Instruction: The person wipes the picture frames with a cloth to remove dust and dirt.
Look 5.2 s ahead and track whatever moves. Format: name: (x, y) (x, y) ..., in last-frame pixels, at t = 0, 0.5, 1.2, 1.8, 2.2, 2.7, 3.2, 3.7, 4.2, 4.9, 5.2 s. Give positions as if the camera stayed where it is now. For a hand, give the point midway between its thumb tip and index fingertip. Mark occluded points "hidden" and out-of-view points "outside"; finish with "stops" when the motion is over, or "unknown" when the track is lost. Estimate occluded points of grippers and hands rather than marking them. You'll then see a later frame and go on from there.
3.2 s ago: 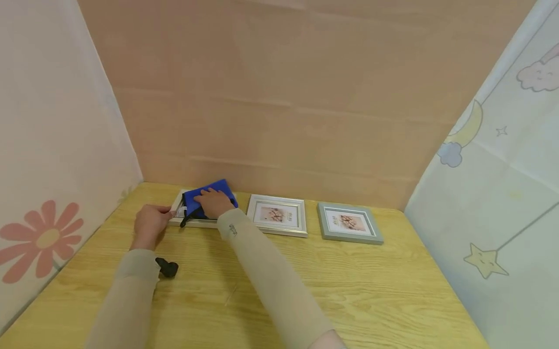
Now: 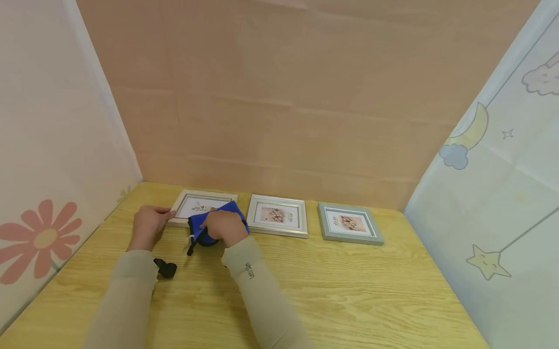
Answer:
blue cleaning cloth: (218, 222) (198, 223) (219, 221) (219, 221) (213, 222) (201, 222) (230, 207) (222, 218) (225, 205) (220, 207) (213, 204)
right hand: (206, 232) (188, 233) (204, 231) (213, 230) (203, 232) (193, 231) (223, 213) (220, 221) (220, 210) (215, 211) (203, 208)

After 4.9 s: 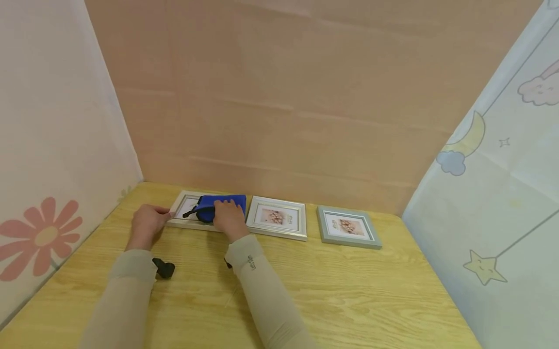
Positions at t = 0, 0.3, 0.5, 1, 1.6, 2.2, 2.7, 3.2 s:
blue cleaning cloth: (221, 208) (215, 205) (199, 204) (222, 205) (223, 201) (203, 199) (216, 201) (210, 197)
right hand: (216, 212) (205, 209) (193, 208) (214, 207) (216, 203) (200, 207) (212, 206) (207, 204)

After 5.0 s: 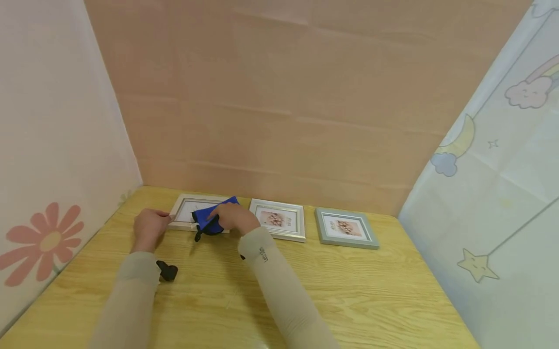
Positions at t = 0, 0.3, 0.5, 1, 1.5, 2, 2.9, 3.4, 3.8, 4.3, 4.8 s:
blue cleaning cloth: (217, 215) (197, 221) (207, 223) (205, 224) (217, 215) (220, 212) (212, 208) (210, 225) (213, 238) (216, 256) (219, 258)
left hand: (170, 220) (168, 219) (169, 219) (171, 218) (170, 219) (170, 220) (171, 219) (170, 218) (170, 216) (185, 207) (225, 256)
right hand: (214, 221) (196, 232) (204, 234) (205, 236) (222, 217) (218, 218) (203, 217) (205, 227) unknown

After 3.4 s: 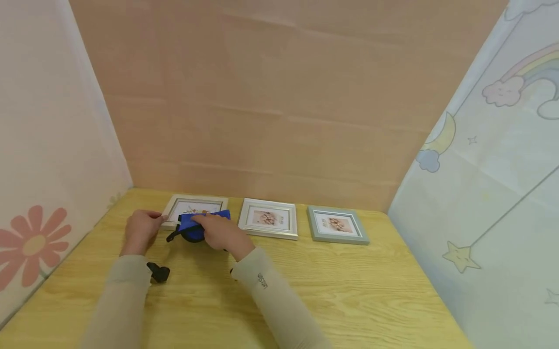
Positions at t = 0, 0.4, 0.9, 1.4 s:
blue cleaning cloth: (204, 225) (206, 238) (209, 255) (213, 257)
left hand: (162, 220) (162, 218) (177, 207) (219, 255)

